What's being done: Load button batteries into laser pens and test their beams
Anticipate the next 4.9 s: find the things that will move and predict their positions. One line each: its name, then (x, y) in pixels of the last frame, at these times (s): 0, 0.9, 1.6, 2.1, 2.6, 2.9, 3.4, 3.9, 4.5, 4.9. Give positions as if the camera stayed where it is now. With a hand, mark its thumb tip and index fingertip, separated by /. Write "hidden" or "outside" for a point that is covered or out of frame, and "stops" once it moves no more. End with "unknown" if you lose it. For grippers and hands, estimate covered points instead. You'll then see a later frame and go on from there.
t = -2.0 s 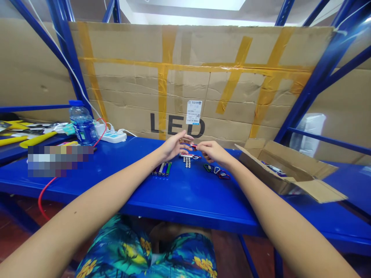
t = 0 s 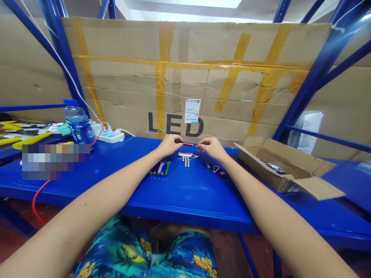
red laser pen: (189, 144) (189, 151) stops
green laser pen: (167, 168) (167, 168) (167, 168) (167, 168) (167, 168) (167, 168) (167, 168) (167, 168) (189, 163) (203, 160)
left hand: (182, 144)/(184, 144) (181, 148)/(185, 148) (180, 148)/(184, 148) (181, 150)/(184, 151) (183, 152)/(187, 152) (184, 152)/(187, 152) (177, 144)/(179, 146) (168, 161)/(169, 162) (172, 164)/(172, 165) (188, 166)/(187, 167)
right hand: (199, 146)/(197, 146) (198, 151)/(195, 151) (199, 151)/(196, 151) (198, 154)/(196, 155) (197, 155)/(196, 155) (201, 151)/(196, 152) (199, 151)/(194, 151) (176, 170)/(166, 170) (182, 179)/(183, 178) (206, 164)/(202, 155)

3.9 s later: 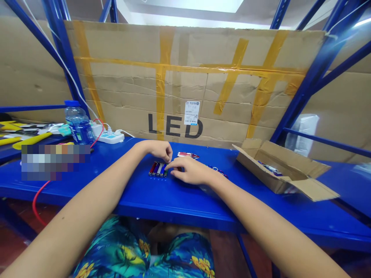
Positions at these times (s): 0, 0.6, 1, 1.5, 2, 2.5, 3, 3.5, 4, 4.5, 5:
green laser pen: (166, 170) (188, 165) (202, 162) (200, 156) (197, 153) (198, 150) (197, 150) stops
button battery: hidden hidden hidden hidden (182, 164) (185, 155) (189, 146) (193, 150) hidden hidden hidden
left hand: (167, 162)/(168, 163) (171, 165)/(171, 166) (187, 167)/(186, 168) (185, 164)/(186, 167) (181, 165)/(183, 166) (178, 166)/(180, 168) (187, 149)/(189, 149) (192, 150)/(195, 151) (192, 154)/(195, 154) (191, 151)/(193, 152) (193, 149)/(192, 147)
right hand: (175, 171)/(166, 171) (181, 180)/(182, 179) (204, 165)/(201, 157) (201, 160)/(199, 152) (200, 158)/(199, 156) (197, 154)/(196, 154) (196, 155)/(193, 155) (194, 157)/(191, 156) (193, 160)/(190, 157) (189, 157)/(190, 159) (191, 151)/(191, 152)

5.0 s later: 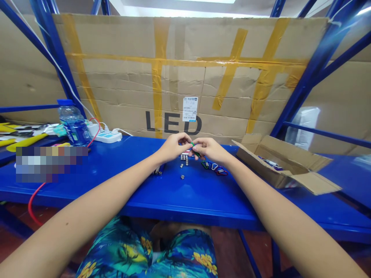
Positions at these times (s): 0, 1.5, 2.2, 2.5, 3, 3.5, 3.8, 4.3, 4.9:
green laser pen: (195, 149) (197, 151) (201, 153) (200, 150) (198, 149) (201, 149) (203, 146) (194, 146) (196, 151)
left hand: (192, 146)/(191, 144) (194, 150)/(198, 150) (195, 154)/(197, 156) (197, 153)/(198, 155) (197, 153)/(197, 153) (181, 165)/(184, 164) (183, 169)/(184, 167) (177, 169)/(179, 167) (177, 168)/(178, 166)
right hand: (190, 148)/(190, 149) (196, 151)/(195, 149) (200, 153)/(198, 152) (200, 151)/(200, 151) (199, 150)/(199, 150) (200, 147)/(198, 151) (200, 144)/(202, 146) (192, 149)/(191, 148) (193, 155)/(196, 157)

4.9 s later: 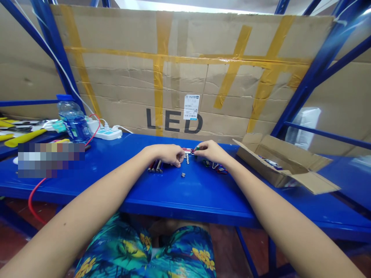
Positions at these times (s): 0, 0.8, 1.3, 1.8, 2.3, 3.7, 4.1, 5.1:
green laser pen: (197, 149) (196, 151) (197, 148) (197, 151) (196, 151) (178, 133) (188, 139) (191, 143)
silver pen end cap: (183, 175) (183, 175) (183, 175) (183, 175) (183, 175) hidden (196, 142) (194, 143)
left hand: (178, 166)/(179, 164) (187, 150)/(189, 151) (193, 149)/(196, 149) (182, 161)/(183, 163) (190, 150)/(193, 152) (181, 128)/(184, 126) (189, 139)/(192, 138) (194, 145)/(194, 144)
right hand: (194, 153)/(197, 155) (195, 157)/(193, 158) (195, 153)/(192, 154) (198, 155)/(192, 156) (197, 156)/(196, 158) (183, 177)/(184, 176) (197, 142)/(197, 143) (195, 143)/(195, 145)

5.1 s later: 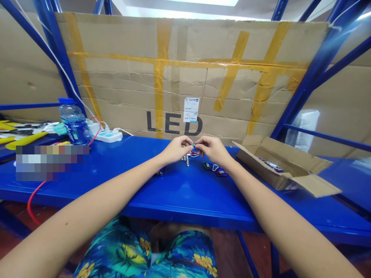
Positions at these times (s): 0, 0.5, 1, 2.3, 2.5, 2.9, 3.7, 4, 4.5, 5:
green laser pen: (191, 145) (191, 143) (191, 143) (195, 145) (195, 146) (197, 146) stops
left hand: (194, 147)/(194, 146) (193, 145)/(193, 143) (192, 143)/(191, 142) (190, 146)/(187, 149) (189, 146)/(188, 149) (189, 147)/(189, 149) (189, 146)/(190, 146) stops
right hand: (195, 146)/(195, 147) (193, 146)/(193, 143) (189, 147)/(189, 140) (196, 150)/(184, 140) (196, 148)/(190, 143) (199, 148)/(197, 147) stops

